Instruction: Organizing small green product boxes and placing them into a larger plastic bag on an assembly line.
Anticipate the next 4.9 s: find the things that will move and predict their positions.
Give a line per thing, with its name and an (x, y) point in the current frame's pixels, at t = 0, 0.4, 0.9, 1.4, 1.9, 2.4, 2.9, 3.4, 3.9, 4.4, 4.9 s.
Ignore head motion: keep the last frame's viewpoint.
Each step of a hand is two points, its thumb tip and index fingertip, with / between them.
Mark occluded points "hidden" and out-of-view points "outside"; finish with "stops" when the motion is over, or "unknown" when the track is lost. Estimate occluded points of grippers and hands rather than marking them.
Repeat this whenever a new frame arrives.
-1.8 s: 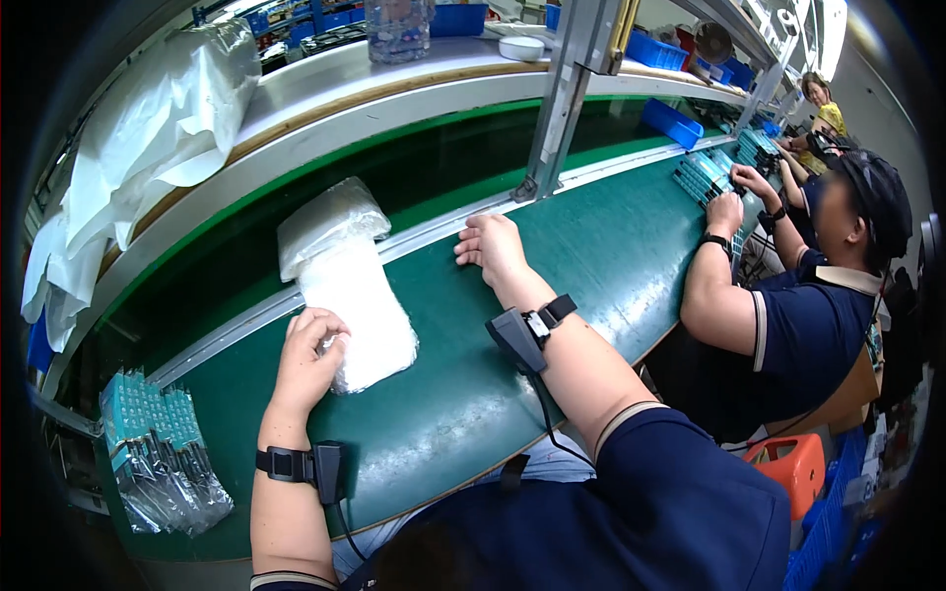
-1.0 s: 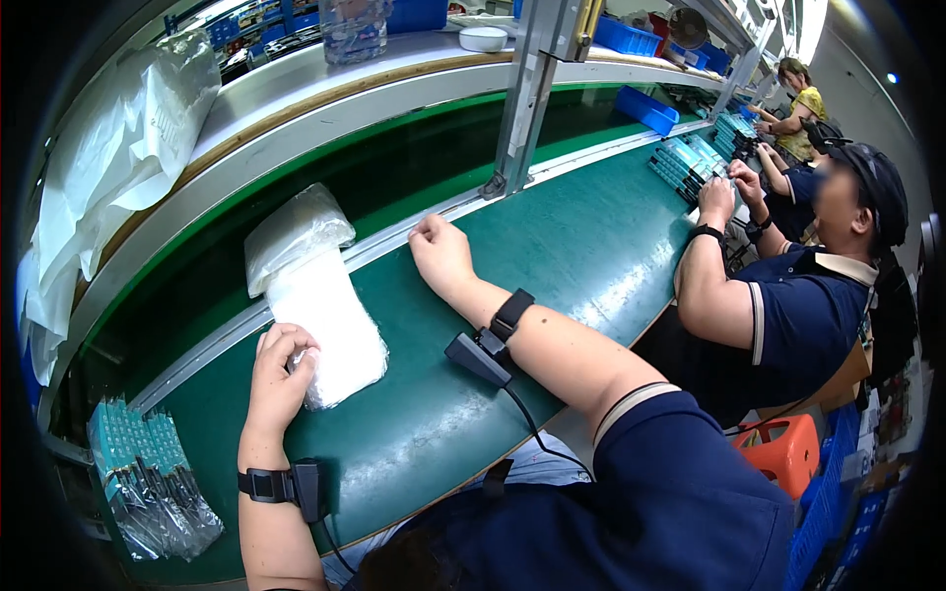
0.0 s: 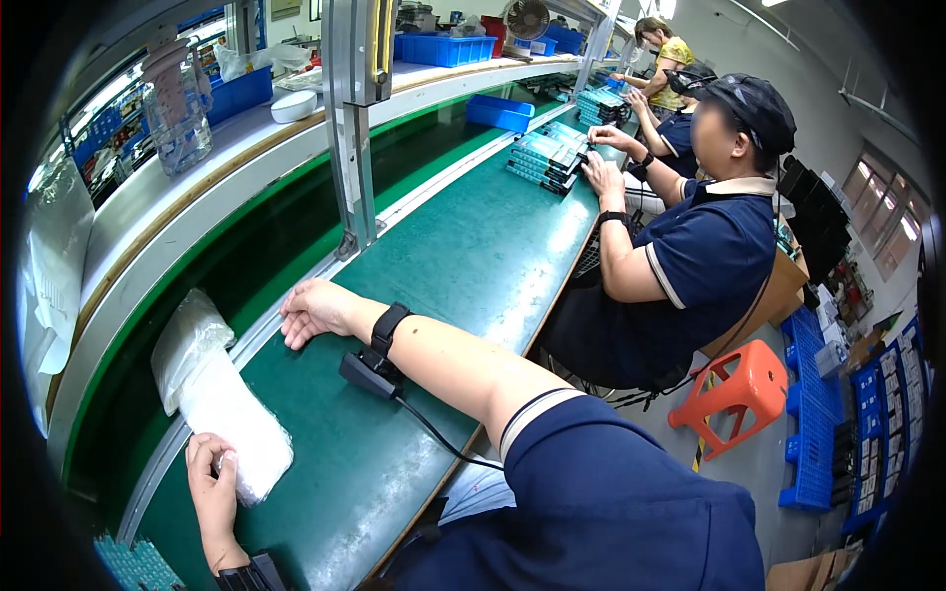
right hand: (286, 306)/(282, 313) (286, 303)/(284, 306) (299, 291)/(295, 299) (293, 304)/(292, 309) (295, 303)/(293, 309) (295, 304)/(293, 310) (287, 309)/(285, 315) (302, 301)/(299, 308) (306, 299)/(303, 307) (294, 305)/(295, 310) (285, 315)/(289, 320)

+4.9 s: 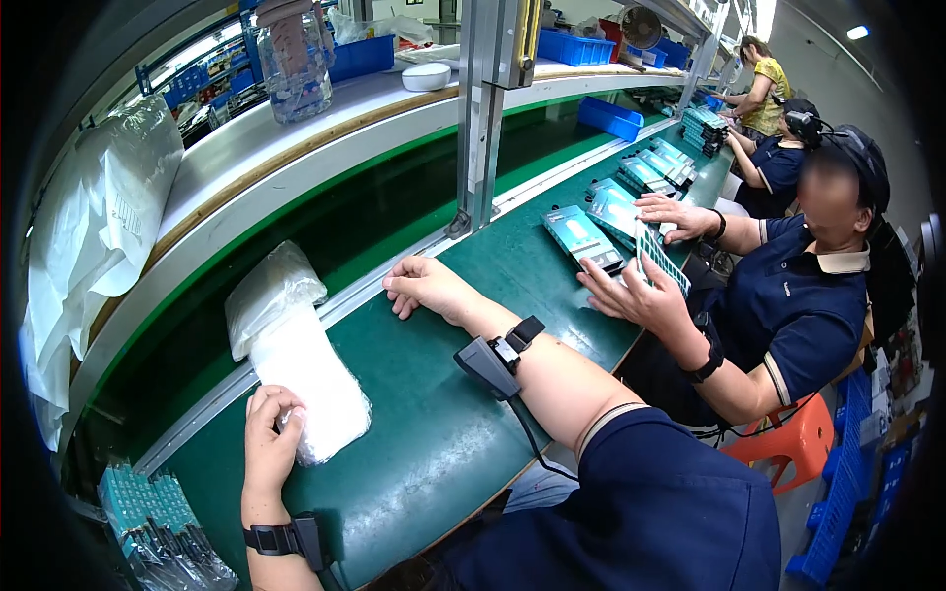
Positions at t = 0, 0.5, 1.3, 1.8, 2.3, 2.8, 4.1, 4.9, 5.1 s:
teal product box: (581, 238) (581, 238) (581, 238) (581, 238) (581, 238) (581, 238) (581, 238) (581, 238) (524, 276)
right hand: (384, 281)/(386, 287) (391, 276)/(394, 261) (589, 243)/(616, 241) (582, 247)/(607, 248) (654, 184)/(656, 185) (533, 237)/(537, 197) (412, 455)/(407, 392) (432, 417)/(425, 358) (487, 293)/(509, 253)

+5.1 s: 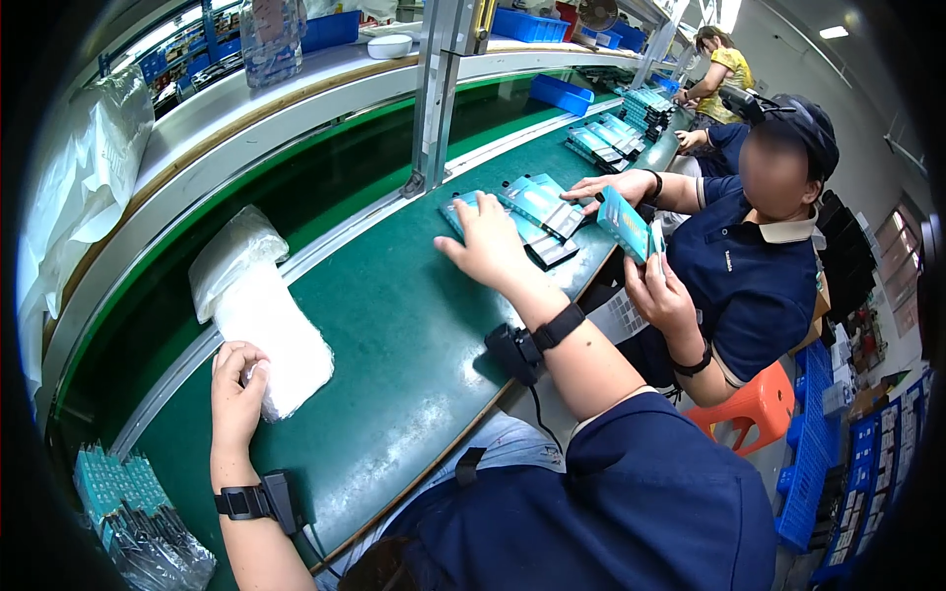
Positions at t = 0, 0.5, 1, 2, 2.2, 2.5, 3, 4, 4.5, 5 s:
teal product box: (473, 220) (401, 307) (434, 258) (453, 199) (500, 207) (505, 188) (527, 190) (332, 229) (265, 419) (272, 388)
small stack of teal product boxes: (541, 211) (541, 211) (541, 211) (541, 211) (541, 211) (508, 200) (530, 204) (407, 271) stops
left hand: (259, 372)/(258, 368) (260, 371)/(257, 368) (261, 372)/(260, 367) (261, 373)/(261, 369) (268, 368)/(268, 364) (259, 374)/(258, 371) (261, 376)/(258, 374) (249, 360)/(248, 343) (254, 366)/(247, 356) (242, 370)/(238, 361)
right hand: (438, 249)/(458, 213) (386, 352)/(415, 291) (453, 295)/(448, 233) (460, 250)/(478, 180) (483, 256)/(509, 195) (502, 227)/(528, 164) (524, 237)/(544, 175) (362, 255)/(366, 235) (316, 385)/(281, 371) (314, 368)/(289, 344)

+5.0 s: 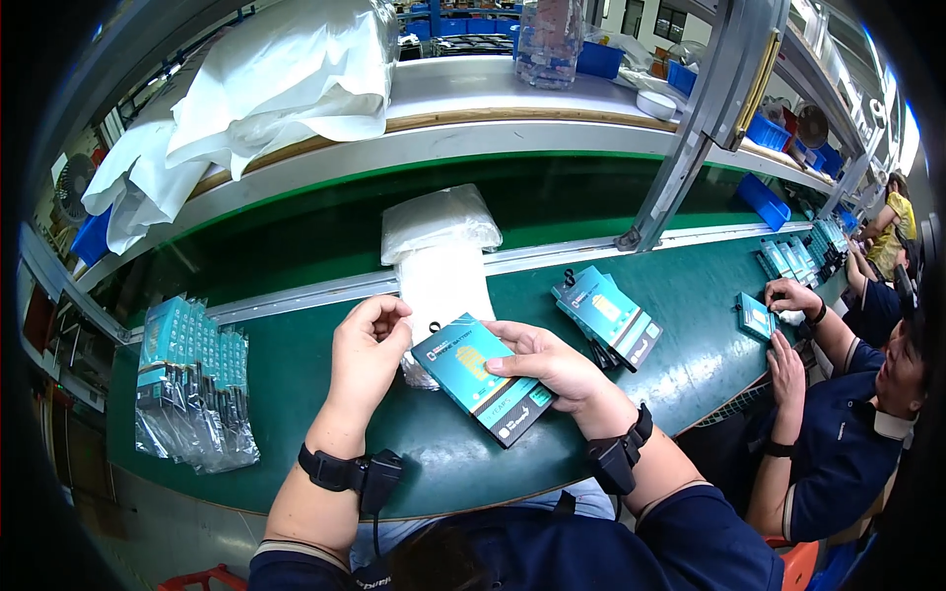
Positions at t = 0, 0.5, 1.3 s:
teal product box: (482, 378) (481, 367) (444, 342)
clear plastic bag: (443, 310) (444, 303) (422, 264)
left hand: (407, 327)/(407, 318) (411, 340)/(412, 331) (412, 325)/(422, 300)
right hand: (487, 364)/(465, 328) (489, 351)/(483, 323) (450, 355)/(457, 347)

